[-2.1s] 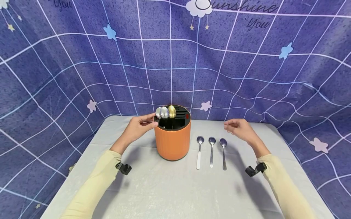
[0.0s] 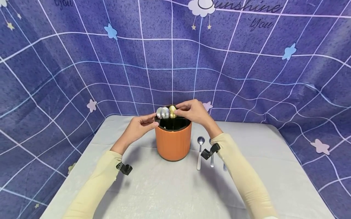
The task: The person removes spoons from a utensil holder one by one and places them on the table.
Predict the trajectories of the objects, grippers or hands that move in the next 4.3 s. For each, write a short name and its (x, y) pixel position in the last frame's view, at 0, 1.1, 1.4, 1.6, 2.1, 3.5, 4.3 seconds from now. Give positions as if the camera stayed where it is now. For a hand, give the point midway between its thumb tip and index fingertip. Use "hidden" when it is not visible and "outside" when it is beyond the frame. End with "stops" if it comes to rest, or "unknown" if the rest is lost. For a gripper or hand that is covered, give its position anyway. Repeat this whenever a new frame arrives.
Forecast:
ornate gold spoon: (173, 114) (175, 115) (175, 114) (176, 114) (177, 111) (189, 101) (215, 114)
right hand: (171, 110) (173, 113) (173, 113) (173, 111) (174, 104) (188, 87) (215, 99)

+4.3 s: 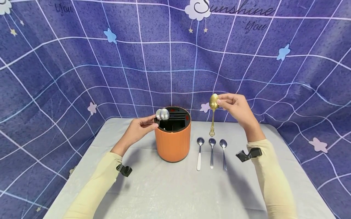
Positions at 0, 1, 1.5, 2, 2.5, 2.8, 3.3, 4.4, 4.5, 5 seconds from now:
ornate gold spoon: (213, 114) (232, 136) (238, 145) (236, 150) (236, 152) (236, 153) (237, 154) (232, 146) stops
right hand: (212, 100) (229, 122) (234, 131) (232, 138) (231, 139) (231, 140) (232, 141) (223, 120) (218, 118) (189, 111)

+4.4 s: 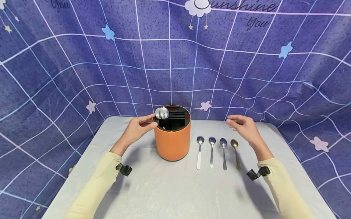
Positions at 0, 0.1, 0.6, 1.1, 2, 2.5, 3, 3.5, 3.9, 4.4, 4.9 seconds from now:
long all-silver spoon: (164, 114) (164, 114) (164, 114) (164, 114) (164, 114) (165, 114) (167, 114) (169, 112) (171, 107) (178, 98) (197, 97)
right hand: (223, 119) (218, 117) (189, 110) (169, 109) (162, 113) (164, 115) (165, 113) (167, 105) (170, 95) (179, 83) (198, 83)

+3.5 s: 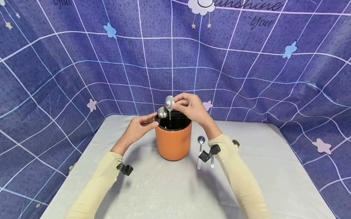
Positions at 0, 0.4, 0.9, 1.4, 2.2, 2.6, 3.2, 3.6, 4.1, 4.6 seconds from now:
long all-silver spoon: (170, 111) (172, 106) (180, 98) (199, 97) (226, 112) (235, 121) (245, 134) (249, 144) (252, 151) (253, 156)
right hand: (169, 104) (172, 94) (182, 83) (200, 82) (226, 95) (234, 103) (241, 116) (244, 126) (245, 136) (246, 141)

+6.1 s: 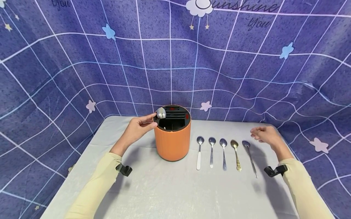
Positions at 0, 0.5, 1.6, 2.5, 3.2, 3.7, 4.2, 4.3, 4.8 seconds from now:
right hand: (247, 131) (227, 114) (177, 105) (158, 112) (159, 114) (159, 113) (160, 105) (160, 102) (161, 93)

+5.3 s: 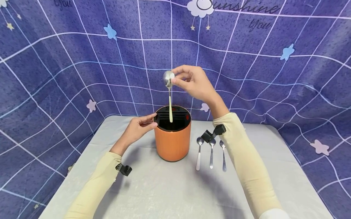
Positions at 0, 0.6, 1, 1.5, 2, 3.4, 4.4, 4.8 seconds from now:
spoon with cream handle: (170, 97) (193, 99) (203, 107) (218, 115) (230, 126) (260, 150) (262, 158) (261, 159)
right hand: (167, 79) (190, 79) (202, 89) (218, 98) (229, 108) (255, 132) (255, 142) (253, 144)

